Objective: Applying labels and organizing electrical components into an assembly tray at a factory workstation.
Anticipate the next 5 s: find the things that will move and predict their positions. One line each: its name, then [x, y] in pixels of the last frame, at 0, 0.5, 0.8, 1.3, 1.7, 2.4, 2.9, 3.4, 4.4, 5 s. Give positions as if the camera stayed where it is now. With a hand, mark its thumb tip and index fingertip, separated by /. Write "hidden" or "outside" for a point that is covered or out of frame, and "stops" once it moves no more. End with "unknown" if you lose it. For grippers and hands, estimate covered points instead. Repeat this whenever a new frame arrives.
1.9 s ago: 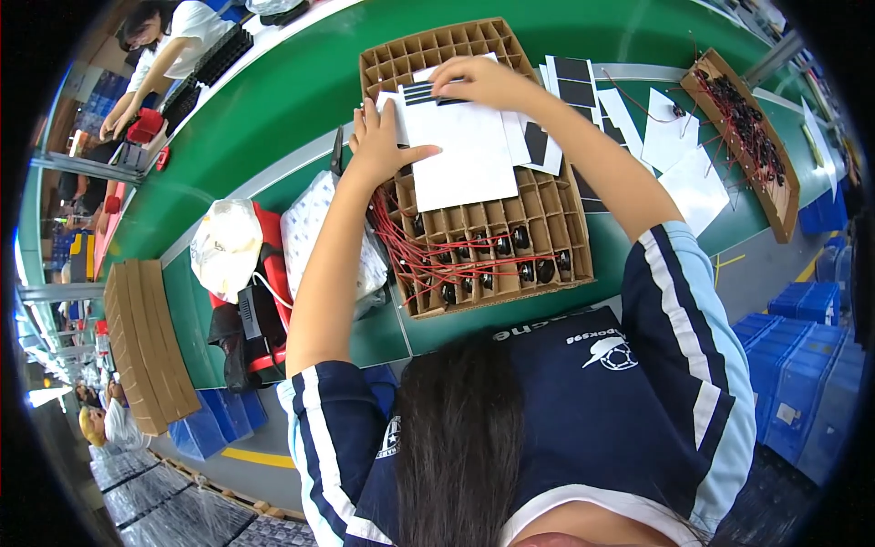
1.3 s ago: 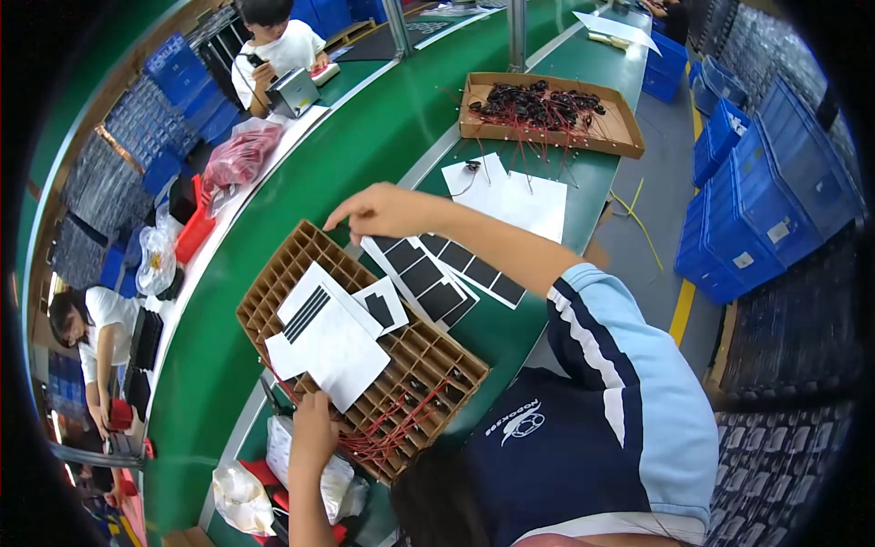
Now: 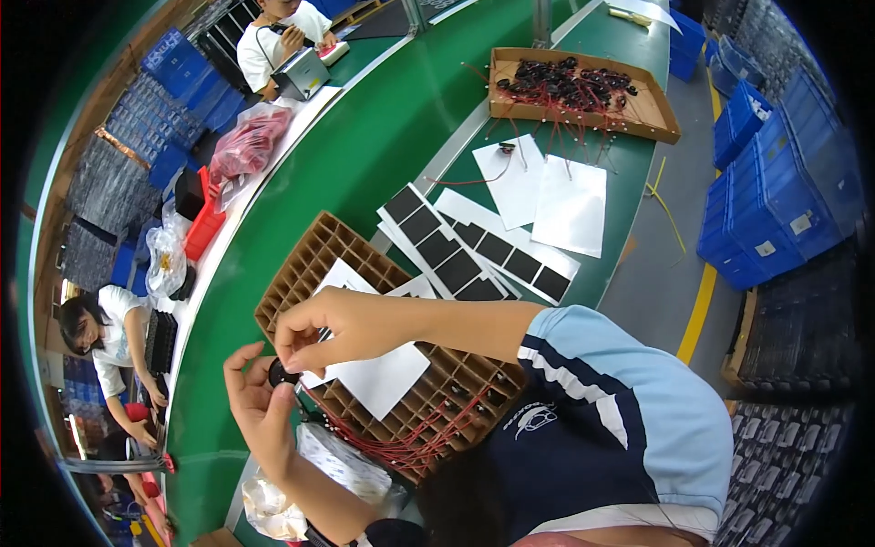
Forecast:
small round black speaker with red wire: [283, 372] [292, 369] [297, 371] [291, 356] [283, 363] [295, 355] [298, 361] [304, 358] [301, 356] [297, 354]
black adhesive foam strip: hidden [292, 359] [298, 366] [321, 337] [305, 351] [322, 326] [319, 330] [324, 332] [302, 348] [300, 347]
left hand: [282, 380]/[262, 355] [288, 377]/[286, 352] [286, 369]/[292, 357] [272, 367]/[252, 362] [277, 366]/[275, 357] [276, 358]/[286, 349] [272, 362]/[294, 348] [283, 354]/[298, 352] [281, 352]/[296, 351] [285, 357]/[288, 353]
right hand: [295, 373]/[300, 369] [300, 362]/[300, 358] [305, 364]/[304, 358] [305, 351]/[304, 344] [298, 364]/[297, 357] [304, 350]/[318, 344] [304, 351]/[320, 342] [309, 354]/[325, 347] [309, 351]/[327, 344] [307, 347]/[322, 343]

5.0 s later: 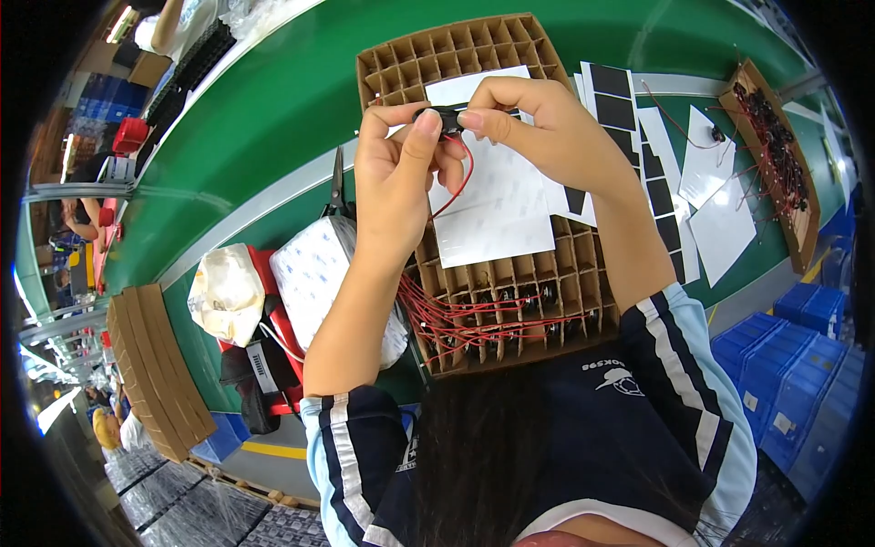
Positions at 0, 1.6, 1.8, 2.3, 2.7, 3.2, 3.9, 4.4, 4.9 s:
small round black speaker with red wire: [443, 123] [448, 133] [446, 141] [457, 149] [447, 157] [442, 160] [445, 147] [444, 155] [429, 154]
black adhesive foam strip: [454, 118] [467, 131] [463, 134] [465, 143] hidden hidden hidden hidden hidden
left hand: [428, 115]/[423, 113] [432, 124]/[433, 123] [432, 124]/[429, 130] [421, 131]/[446, 140] [409, 125]/[456, 125] [391, 121]/[419, 94] [403, 122]/[415, 86] [399, 125]/[411, 93] [388, 126]/[408, 86]
right hand: [469, 125]/[485, 135] [487, 141]/[511, 147] [490, 142]/[515, 147] [481, 153]/[502, 155] [467, 182]/[508, 143] [440, 195]/[426, 134] [438, 192]/[430, 100] [436, 190]/[418, 129] [437, 182]/[414, 132]

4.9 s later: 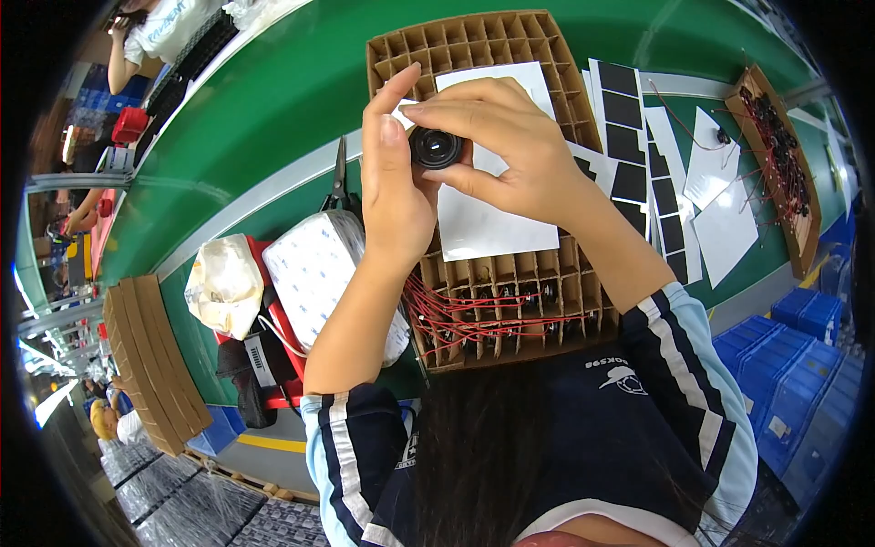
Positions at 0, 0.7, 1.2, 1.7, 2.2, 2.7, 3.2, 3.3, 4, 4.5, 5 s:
small round black speaker with red wire: [435, 145] [435, 146] [407, 141] [428, 132] [403, 115] [413, 117] [432, 129] [438, 130] [476, 158] [470, 162] [472, 164]
small black adhesive label: hidden hidden hidden [588, 186] [593, 173] [593, 173] [602, 167] [604, 166] [620, 155] [482, 161] [481, 164]
left hand: [394, 115]/[414, 75] [450, 126]/[451, 95] [446, 129]/[420, 99] [454, 134]/[430, 116] [425, 127]/[417, 99] [391, 95]/[427, 97] [413, 102]/[448, 117] [413, 104]/[452, 114] [452, 121]/[482, 125] [445, 123]/[475, 135] [449, 127]/[476, 140]
right hand: [442, 174]/[420, 121] [445, 175]/[434, 122] [447, 180]/[426, 103] [588, 161]/[596, 153] [592, 179]/[602, 172] [593, 177]/[602, 170] [598, 175]/[605, 176] [600, 174]/[606, 175] [606, 147]/[617, 147] [502, 166]/[510, 166] [498, 168]/[506, 166]

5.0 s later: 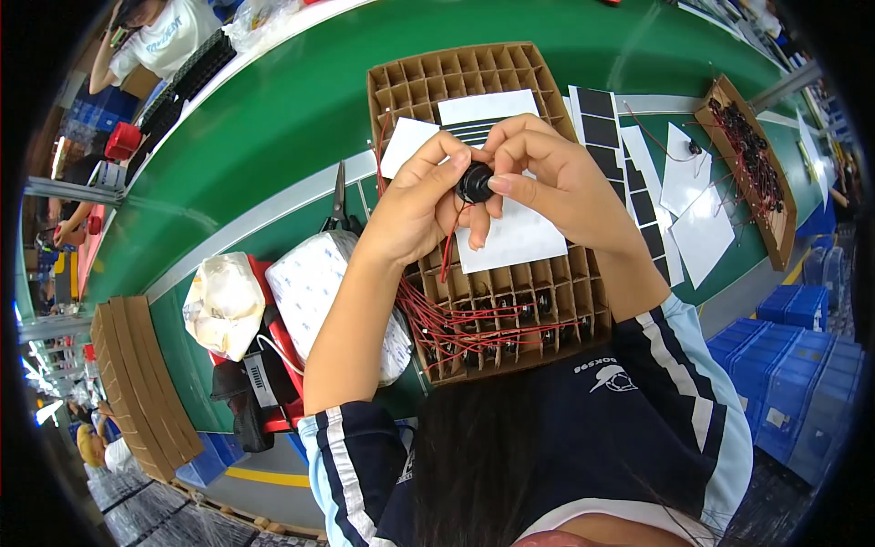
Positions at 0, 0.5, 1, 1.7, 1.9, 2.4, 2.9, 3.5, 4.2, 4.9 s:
small round black speaker with red wire: [474, 182] [386, 150] [460, 171] hidden hidden hidden hidden hidden hidden hidden
small round black speaker with red wire: [694, 149] [694, 149] [694, 149] [694, 149] [698, 142] [722, 177] hidden hidden hidden hidden
small round black speaker with red wire: [541, 301] [541, 301] [541, 301] [541, 301] [541, 301] [543, 303] [555, 294] [484, 225] [480, 218] [479, 218]
left hand: [454, 149]/[477, 160] [348, 135]/[380, 125] [425, 146]/[435, 146] [502, 212]/[495, 207] [499, 213]/[493, 209] [526, 311]/[517, 294] [527, 286]/[517, 285] [476, 222]/[468, 206] [469, 209]/[471, 200] [470, 209]/[470, 198]
right hand: [497, 184]/[503, 183] [483, 227]/[457, 221] [602, 226]/[596, 242] [704, 170]/[710, 154] [681, 154]/[676, 140] [742, 155]/[739, 153] [616, 185]/[614, 162] [436, 156]/[436, 147] [431, 161]/[431, 140] [427, 154]/[431, 139]

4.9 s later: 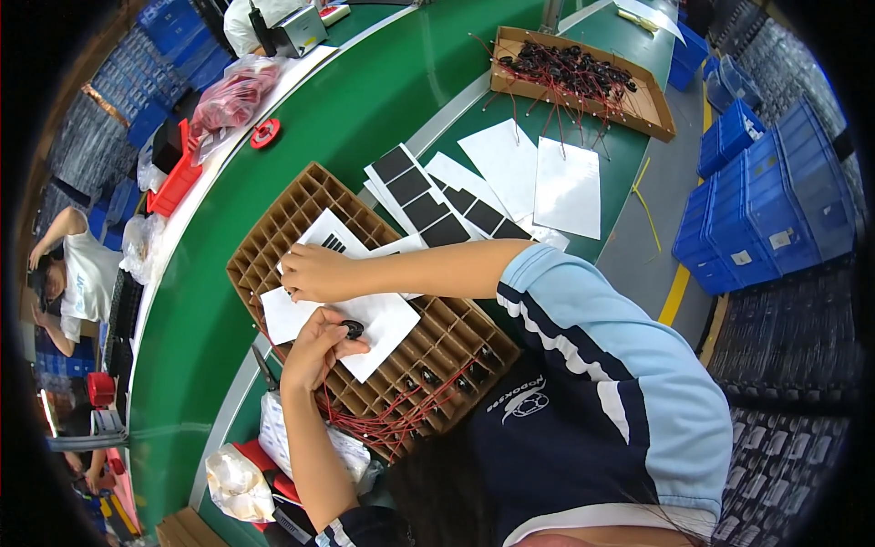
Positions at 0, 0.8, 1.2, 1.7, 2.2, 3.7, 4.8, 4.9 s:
small round black speaker with red wire: [351, 330] [351, 327] [350, 327] [312, 314] [280, 325] [267, 331] [274, 318] [269, 315]
black adhesive foam strip: hidden hidden [320, 159] [296, 206] [268, 280] [260, 328] [264, 317] [258, 319]
left hand: [342, 327]/[340, 318] [339, 326]/[343, 312] [340, 327]/[349, 310] [297, 324]/[305, 302] [263, 332]/[273, 314] [271, 325]/[269, 324] [260, 319]/[260, 308] [257, 323]/[242, 319]
right hand: [299, 300]/[295, 288] [290, 284]/[294, 279] [315, 141]/[310, 139] [269, 268]/[270, 265] [280, 288]/[281, 287] [287, 318]/[288, 311] [290, 325]/[282, 309] [289, 318]/[286, 303]

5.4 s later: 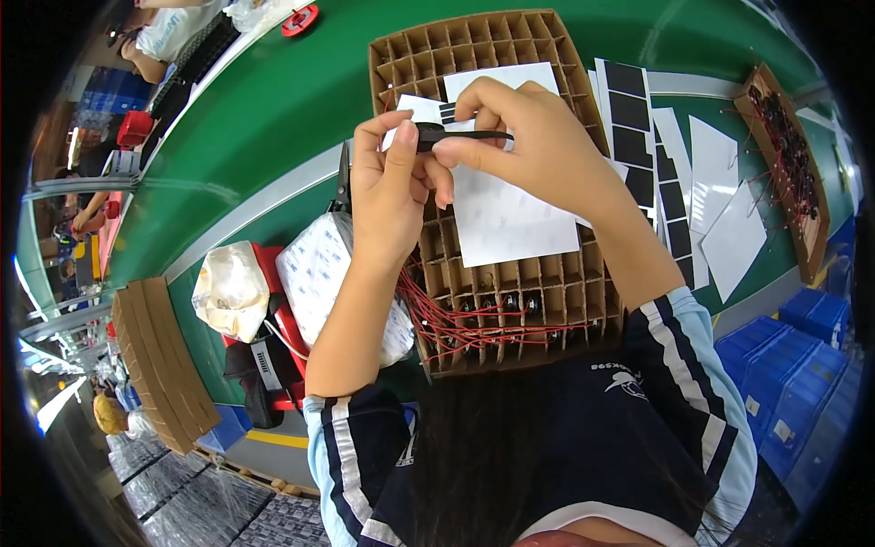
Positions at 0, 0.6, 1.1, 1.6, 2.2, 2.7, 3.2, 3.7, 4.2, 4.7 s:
small round black speaker with red wire: [428, 137] [439, 140] [425, 142] [428, 145] [432, 144] [431, 147] [432, 149] [428, 146] [425, 157] [435, 158]
black adhesive foam strip: [472, 134] [444, 133] [431, 139] [432, 140] [436, 137] [433, 140] [435, 141] [431, 139] hidden hidden
left hand: [403, 126]/[420, 120] [408, 124]/[419, 131] [405, 123]/[409, 135] [406, 127]/[418, 142] [407, 124]/[423, 137] [402, 126]/[434, 131] [406, 133]/[437, 136] [400, 134]/[435, 127] [380, 129]/[421, 129] [375, 134]/[404, 101]
right hand: [453, 139]/[473, 134] [444, 148]/[471, 163] [447, 149]/[465, 159] [447, 144]/[467, 151] [449, 146]/[472, 156] [449, 145]/[471, 154] [451, 145]/[468, 152] [447, 153]/[464, 156] [442, 178]/[477, 157] [441, 197]/[421, 143]

